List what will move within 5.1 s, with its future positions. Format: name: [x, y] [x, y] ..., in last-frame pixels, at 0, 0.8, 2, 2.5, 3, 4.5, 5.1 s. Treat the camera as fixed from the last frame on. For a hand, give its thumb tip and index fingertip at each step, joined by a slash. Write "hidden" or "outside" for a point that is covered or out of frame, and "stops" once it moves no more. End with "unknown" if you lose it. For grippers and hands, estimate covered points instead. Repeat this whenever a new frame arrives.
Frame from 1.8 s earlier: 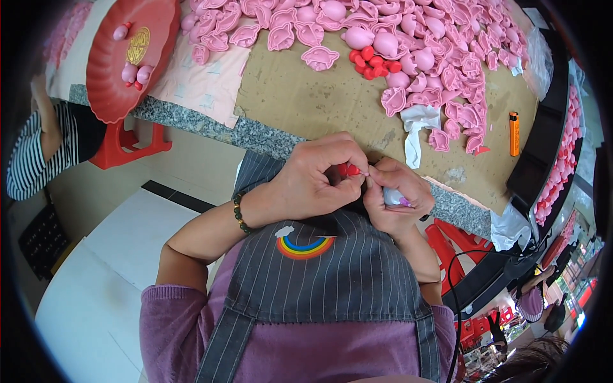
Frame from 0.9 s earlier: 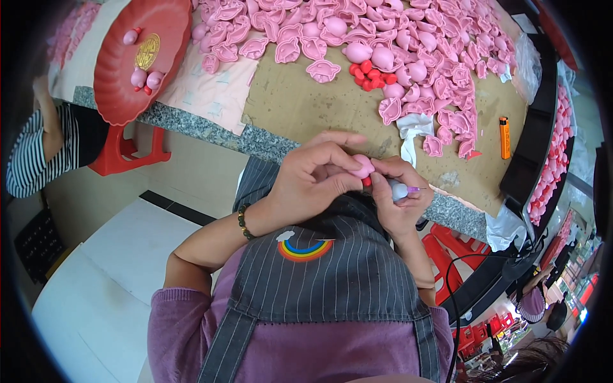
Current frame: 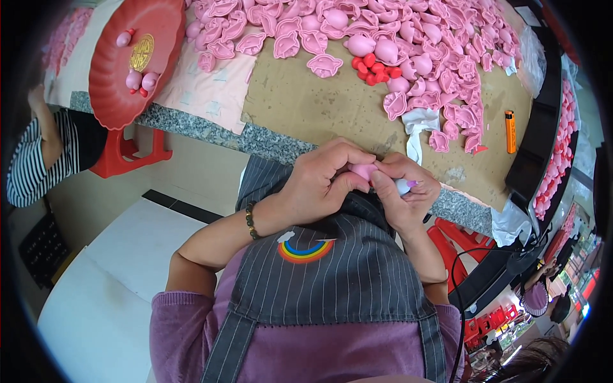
pink toy figure with red feet: [364, 172] [365, 167] [360, 178] [361, 182] [362, 183] [361, 160] [356, 158]
small glue bottle with purple tip: [403, 187] [411, 181] [406, 197] [395, 206] [393, 209] [430, 180] [407, 177]
crumpled white tissue: [419, 126] [419, 126] [377, 173] [377, 173] [377, 175] [407, 142] [385, 124]
left hand: [358, 176]/[369, 159] [362, 172]/[372, 154] [364, 191]/[369, 170] [364, 190]/[371, 170] [361, 190]/[371, 171] [359, 163]/[367, 149] [346, 138]/[367, 137]
right hand: [374, 172]/[376, 172] [382, 170]/[378, 161] [380, 186]/[381, 177] [379, 195]/[385, 188] [377, 197]/[384, 189] [408, 158]/[422, 136] [375, 162]/[382, 149]

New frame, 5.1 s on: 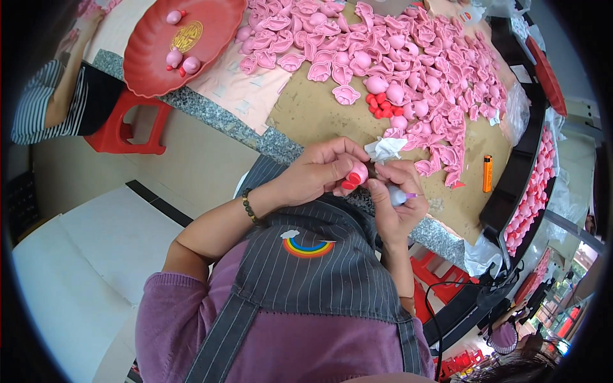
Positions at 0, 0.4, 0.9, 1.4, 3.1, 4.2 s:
small glue bottle with purple tip: [397, 195] [392, 193] [395, 191] [391, 192] [389, 208] [390, 207]
left hand: [351, 156]/[366, 160] [355, 169]/[363, 172] [354, 164]/[363, 169] [352, 162]/[368, 165] [359, 185]/[368, 177] unknown
right hand: [372, 180]/[379, 169] [370, 177]/[368, 172] [372, 177]/[369, 170] [362, 180]/[370, 170] [365, 189]/[372, 186] [367, 190]/[372, 188]

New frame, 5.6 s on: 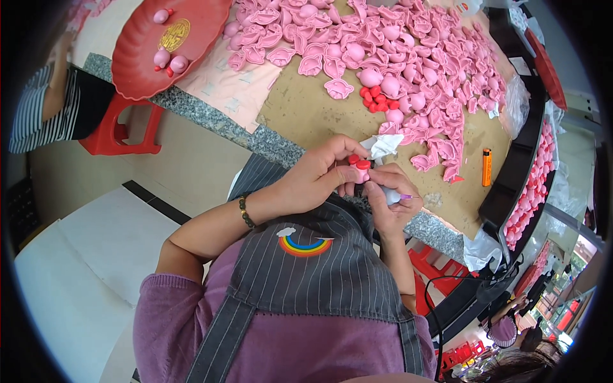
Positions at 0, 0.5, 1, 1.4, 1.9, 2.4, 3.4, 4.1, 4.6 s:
pink toy figure with red feet: [360, 169] [367, 169] [368, 170] [360, 155] [358, 152] [359, 147] [348, 151] [361, 149] [346, 146]
small glue bottle with purple tip: [392, 195] [393, 194] [393, 195] [390, 191] [380, 184] [382, 174] [376, 175] [382, 171] [365, 158]
left hand: [358, 172]/[369, 162] [356, 168]/[374, 162] [355, 168]/[374, 163] [353, 158]/[367, 150] [358, 158]/[361, 143] [353, 148]/[358, 136] [345, 153]/[349, 142] [348, 156]/[356, 139] [335, 151]/[345, 131]
right hand: [369, 182]/[372, 174] [372, 177]/[374, 177] [370, 179]/[375, 178] [370, 174]/[373, 167] [362, 167]/[371, 162] [367, 162]/[373, 160] [360, 164]/[366, 161] [369, 159]/[372, 161] [357, 155]/[360, 156]

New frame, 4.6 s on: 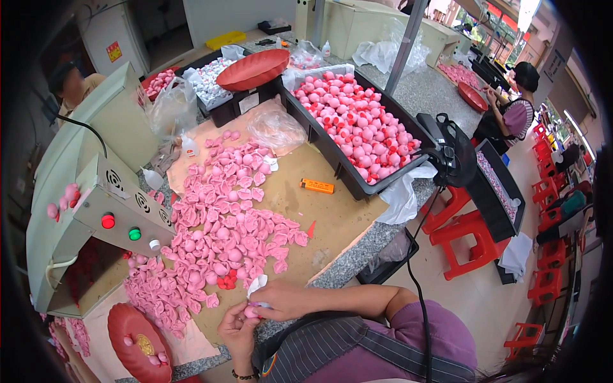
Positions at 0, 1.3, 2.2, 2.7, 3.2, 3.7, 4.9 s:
pink toy figure with red feet: [252, 311] [260, 320] stops
small glue bottle with purple tip: [262, 304] [272, 314] stops
left hand: [255, 317]/[245, 305] [264, 325]/[257, 313] stops
right hand: [256, 311]/[262, 305] [263, 322]/[271, 319] stops

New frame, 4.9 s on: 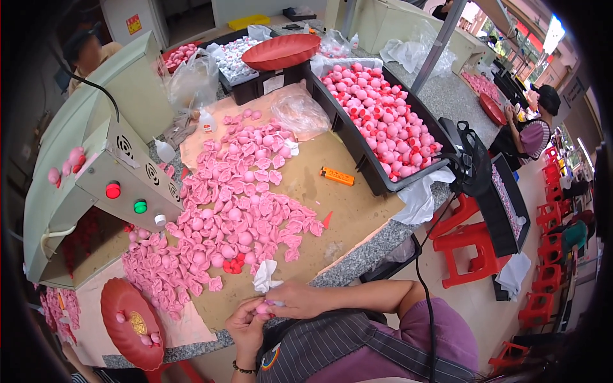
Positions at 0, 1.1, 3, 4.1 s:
small glue bottle with purple tip: [278, 303] [292, 291] [282, 294] [283, 285]
right hand: [268, 312]/[275, 306] [279, 302]/[281, 298] [274, 306]/[279, 300] [269, 297]/[272, 294]

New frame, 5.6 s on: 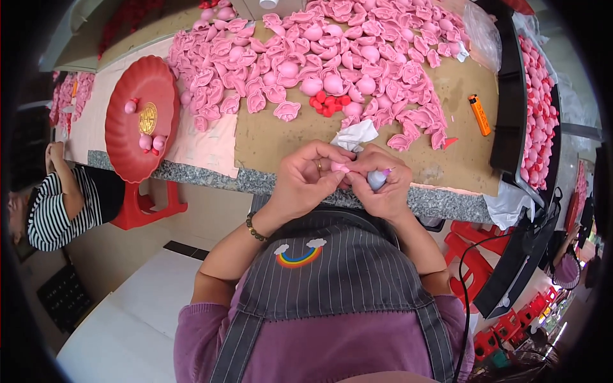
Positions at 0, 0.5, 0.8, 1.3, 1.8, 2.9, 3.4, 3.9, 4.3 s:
pink toy figure with red feet: [340, 168] [339, 166] [343, 167] [337, 171] [338, 166] [333, 147] [326, 155] [338, 150] [334, 158]
small glue bottle with purple tip: [376, 178] [374, 180] [378, 177] [371, 186] [368, 181] [376, 153] [366, 167] [374, 169] [367, 179]
left hand: [339, 173]/[343, 161] [342, 169]/[347, 156] [339, 174]/[343, 155] [338, 191]/[343, 162] [330, 176]/[341, 153] [334, 150]/[333, 133] [327, 163]/[327, 140] [338, 161]/[341, 139] [337, 170]/[339, 148]
right hand: [352, 174]/[352, 169] [349, 173]/[349, 170] [350, 172]/[353, 165] [337, 179]/[342, 175] [338, 177]/[340, 165] [352, 145]/[351, 141] [342, 157]/[342, 152] [349, 157]/[353, 155] [343, 164]/[347, 163]

